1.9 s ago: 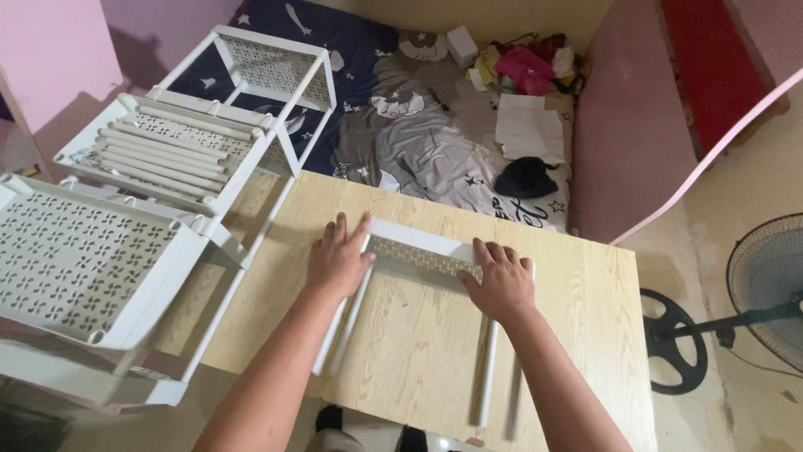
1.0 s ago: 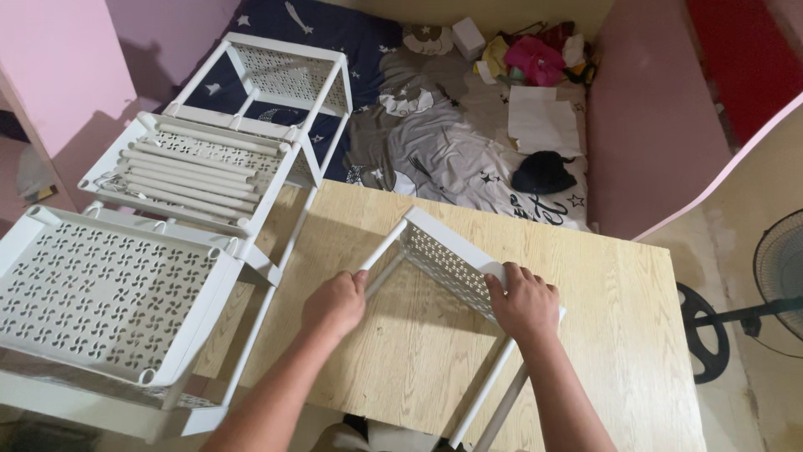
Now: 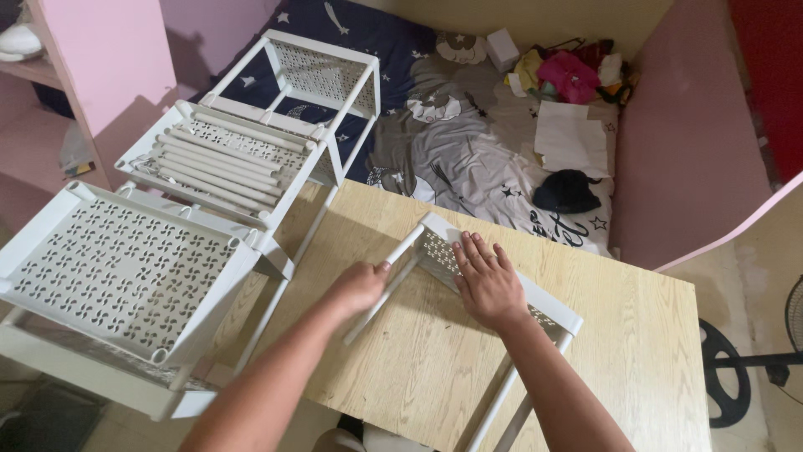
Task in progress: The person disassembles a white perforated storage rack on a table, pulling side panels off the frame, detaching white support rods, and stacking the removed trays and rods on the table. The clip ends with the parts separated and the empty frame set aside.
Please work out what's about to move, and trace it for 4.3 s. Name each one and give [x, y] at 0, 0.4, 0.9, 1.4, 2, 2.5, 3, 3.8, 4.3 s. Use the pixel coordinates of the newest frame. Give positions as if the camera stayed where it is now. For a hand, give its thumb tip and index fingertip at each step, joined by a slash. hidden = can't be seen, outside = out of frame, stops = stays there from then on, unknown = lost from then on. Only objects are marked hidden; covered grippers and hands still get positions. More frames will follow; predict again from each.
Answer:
left hand: [386, 264]/[376, 292] [394, 264]/[382, 272] [395, 243]/[384, 270] [400, 246]/[388, 267] [389, 266]/[377, 282] [392, 259]/[380, 268] [390, 256]/[381, 280] [394, 261]/[379, 270] [389, 260]/[382, 279]

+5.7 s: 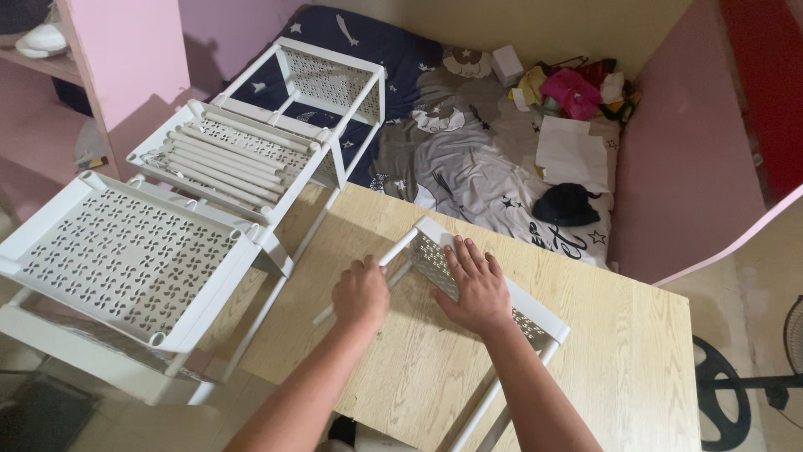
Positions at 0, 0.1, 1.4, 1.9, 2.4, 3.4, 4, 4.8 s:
white perforated tray: [484, 285] [484, 284] [481, 292] [481, 292] [481, 292] [481, 292] [491, 293] [503, 294]
white support rod: [366, 275] [369, 276] [406, 262] [288, 207] [248, 159] [265, 153] hidden hidden
white support rod: [508, 414] [508, 414] [508, 414] [508, 414] hidden hidden [523, 416] [403, 351]
white support rod: [397, 277] [397, 277] [397, 277] [397, 277] [397, 277] [397, 277] [392, 286] [496, 267]
left hand: [382, 265]/[372, 270] [383, 267]/[374, 277] [364, 267]/[354, 269] [227, 196]/[237, 188] [191, 145]/[207, 142] [234, 141]/[236, 133] [478, 310]/[471, 266] [482, 348]/[468, 324]
right hand: [436, 293]/[450, 246] [436, 293]/[450, 246] [474, 268]/[475, 252] [365, 234]/[365, 220] [302, 179]/[301, 170] [387, 226]/[391, 211] [520, 325]/[544, 301] [507, 335]/[514, 316]

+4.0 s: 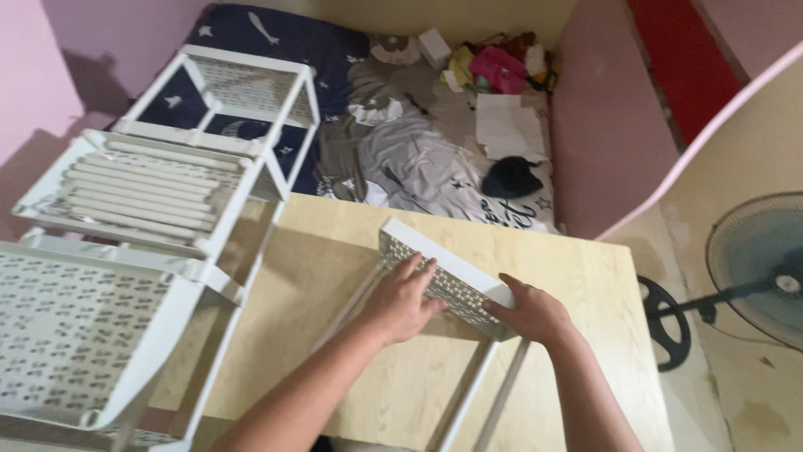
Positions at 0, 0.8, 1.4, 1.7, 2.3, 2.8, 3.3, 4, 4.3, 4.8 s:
white support rod: [504, 395] [412, 382] [391, 363] [389, 368] [390, 372] [397, 383] [385, 367] [378, 371] [392, 384] [387, 396]
white support rod: [349, 308] [396, 235] [384, 232] stops
left hand: [445, 301]/[431, 259] [455, 338]/[438, 317] [424, 354]/[391, 345] [422, 349]/[385, 366] [436, 350]/[409, 358] [448, 364]/[421, 359] [441, 340]/[407, 363] [437, 340]/[407, 368] [444, 366]/[417, 360] [437, 351]/[411, 378]
right hand: [487, 306]/[506, 278] [477, 319]/[480, 298] [469, 367]/[460, 336] [463, 367]/[456, 333] stops

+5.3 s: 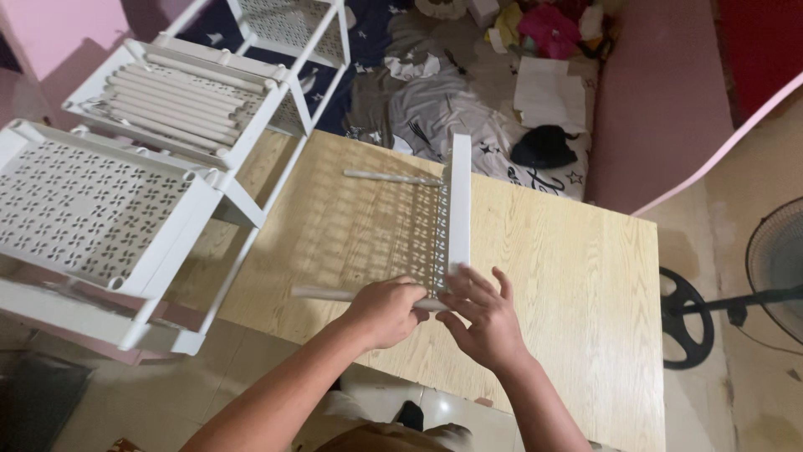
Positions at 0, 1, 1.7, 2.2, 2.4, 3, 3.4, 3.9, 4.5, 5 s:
white perforated tray: [452, 222] [469, 224] [469, 224] [469, 224] [469, 224] [462, 248] [466, 273] [488, 245] [468, 253] [491, 243]
white support rod: [366, 299] [283, 175] [212, 89] [215, 83] [230, 91] hidden hidden hidden hidden hidden
white support rod: [393, 177] [393, 177] [393, 177] [393, 177] [393, 177] [385, 187] [348, 220] [386, 229] [376, 258] [398, 226]
left hand: [424, 314]/[414, 306] [205, 165]/[219, 155] [155, 84]/[169, 76] [163, 81]/[177, 77] [171, 80]/[182, 76] [288, 103]/[290, 90] [423, 216]/[433, 183] [371, 261]/[371, 228] [387, 248]/[383, 223] [386, 233]/[386, 230]
right hand: [439, 316]/[440, 295] [361, 206]/[361, 190] [272, 110]/[268, 102] [261, 113]/[261, 104] [301, 117]/[305, 107] [448, 220]/[482, 177] [491, 249]/[492, 216] [498, 234]/[497, 204] [484, 255]/[518, 225] [517, 264]/[544, 266]

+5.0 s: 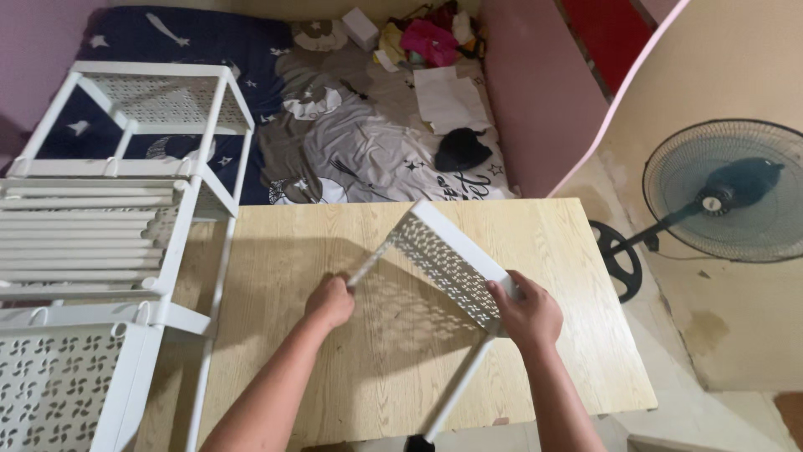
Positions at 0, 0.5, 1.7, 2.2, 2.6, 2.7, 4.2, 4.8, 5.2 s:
white perforated tray: [454, 266] [462, 253] [467, 290] stops
white support rod: [358, 275] [358, 203] [361, 230] stops
left hand: [350, 290]/[349, 286] [356, 214]/[359, 203] [408, 226]/[373, 234] [420, 218]/[395, 224] [429, 218]/[390, 241] [424, 211]/[383, 246] [440, 215]/[404, 236] [440, 219]/[410, 230] [439, 207]/[407, 225]
right hand: [488, 285]/[510, 276] [471, 320]/[478, 300] [466, 271]/[464, 225] [463, 271]/[462, 226] [465, 272]/[462, 229] [463, 274]/[459, 229] [471, 276]/[467, 232] stops

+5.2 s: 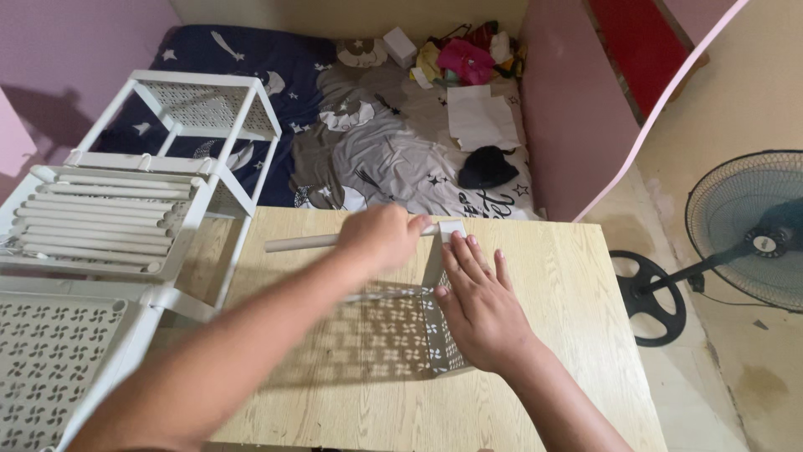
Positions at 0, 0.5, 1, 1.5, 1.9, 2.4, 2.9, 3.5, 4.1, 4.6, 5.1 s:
left hand: [431, 220]/[400, 235] [426, 227]/[389, 253] [419, 231]/[391, 235] [428, 224]/[400, 228] [426, 228]/[394, 250] [425, 234]/[401, 230] [425, 224]/[400, 235] [427, 230]/[391, 251] [426, 232]/[399, 254] [432, 237]/[407, 229] [431, 229]/[408, 233]

